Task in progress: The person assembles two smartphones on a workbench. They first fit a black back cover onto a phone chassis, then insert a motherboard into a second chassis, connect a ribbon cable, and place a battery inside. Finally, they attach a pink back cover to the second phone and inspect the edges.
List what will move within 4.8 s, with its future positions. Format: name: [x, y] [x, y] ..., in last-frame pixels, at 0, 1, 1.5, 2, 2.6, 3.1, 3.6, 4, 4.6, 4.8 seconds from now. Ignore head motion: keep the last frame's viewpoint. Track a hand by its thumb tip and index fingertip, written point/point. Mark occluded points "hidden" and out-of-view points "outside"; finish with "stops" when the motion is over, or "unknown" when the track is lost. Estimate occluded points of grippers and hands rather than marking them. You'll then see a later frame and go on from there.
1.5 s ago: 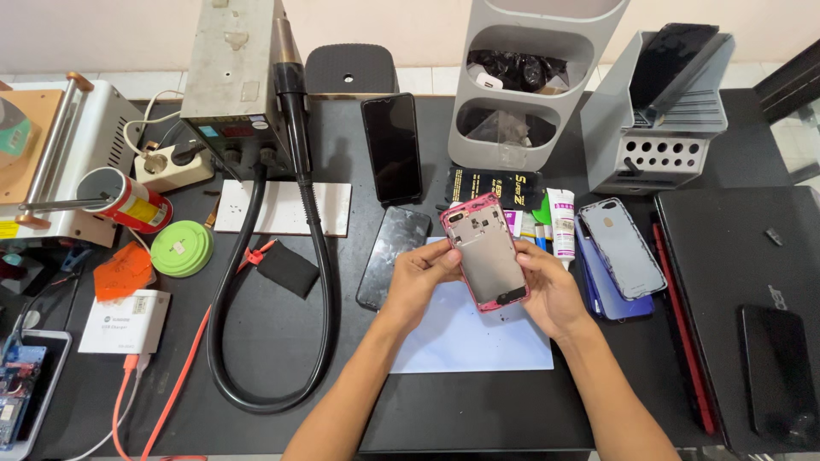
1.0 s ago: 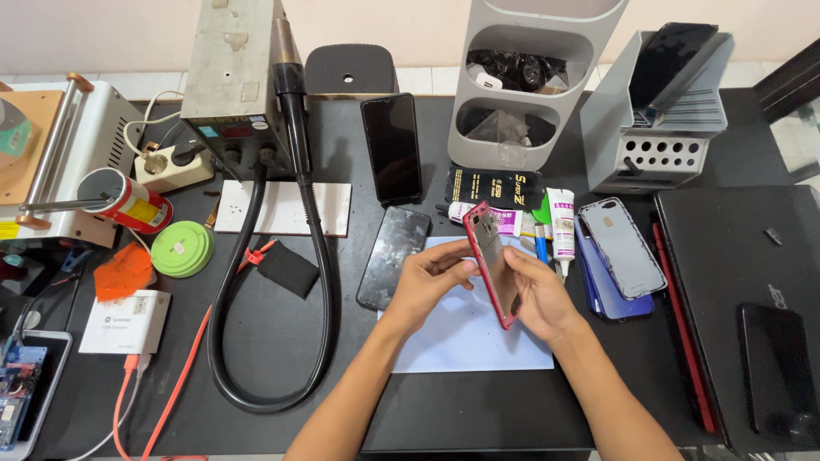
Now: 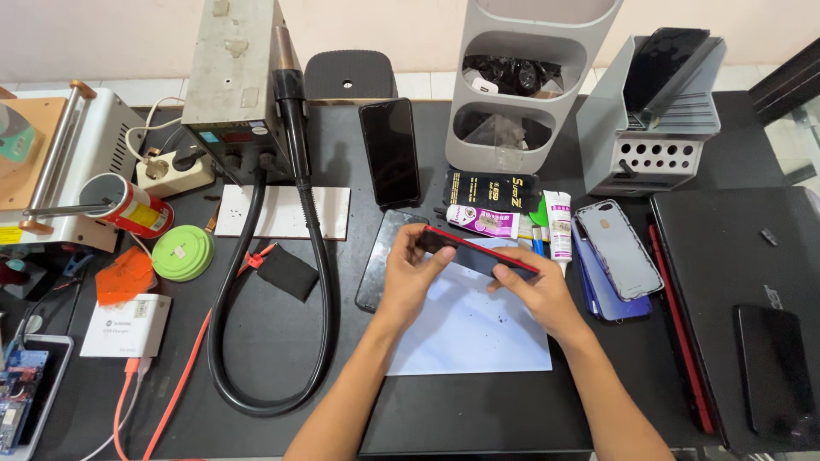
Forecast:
pink-red smartphone chassis: [479, 255] [480, 256] [476, 264] stops
left hand: [452, 252]/[437, 233] [445, 249]/[439, 235] [456, 263]/[443, 238] [459, 268]/[453, 256] [457, 265]/[449, 254] [455, 265]/[447, 253] [454, 262]/[445, 251] [456, 264]/[448, 253] stops
right hand: [500, 271]/[491, 257] [494, 273]/[491, 256] [492, 277]/[489, 255] [491, 280]/[487, 260] [491, 279]/[483, 260] [490, 280]/[486, 256] [490, 280]/[488, 260] [492, 277]/[489, 260] [484, 282]/[488, 261] [484, 282]/[488, 265]

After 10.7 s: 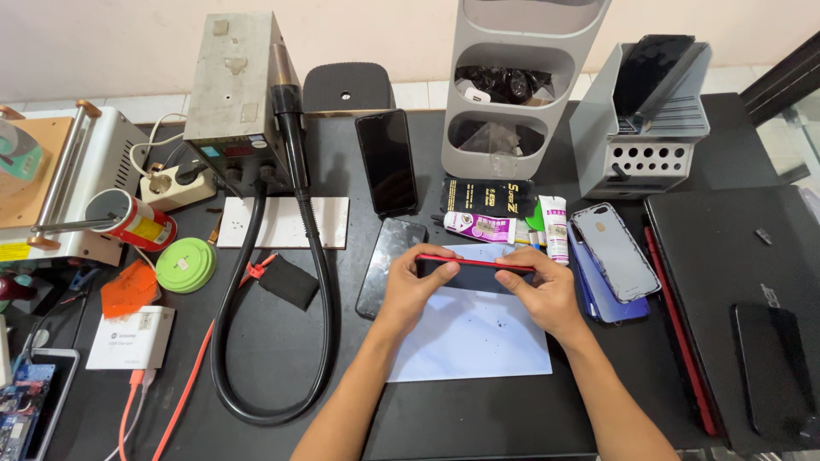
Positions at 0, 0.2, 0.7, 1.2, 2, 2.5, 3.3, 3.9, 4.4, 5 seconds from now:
pink-red smartphone chassis: [475, 270] [474, 277] [481, 260] [478, 258] [473, 262] [473, 262] [475, 252] [461, 247] [405, 224] [446, 258]
left hand: [456, 267]/[450, 256] [452, 264]/[442, 249] [433, 248]/[414, 218] [469, 268]/[426, 223] [467, 267]/[430, 217] [467, 269]/[428, 219] [459, 259]/[467, 232] [443, 248]/[454, 231] [387, 226]/[396, 211] [442, 255]/[440, 233]
right hand: [500, 278]/[500, 264] [494, 282]/[493, 267] [501, 267]/[497, 250] [484, 278]/[489, 255] [476, 283]/[478, 258] [476, 283]/[479, 256] [482, 283]/[473, 257] [532, 244]/[537, 231] [510, 259]/[514, 250] [535, 257]/[538, 245]

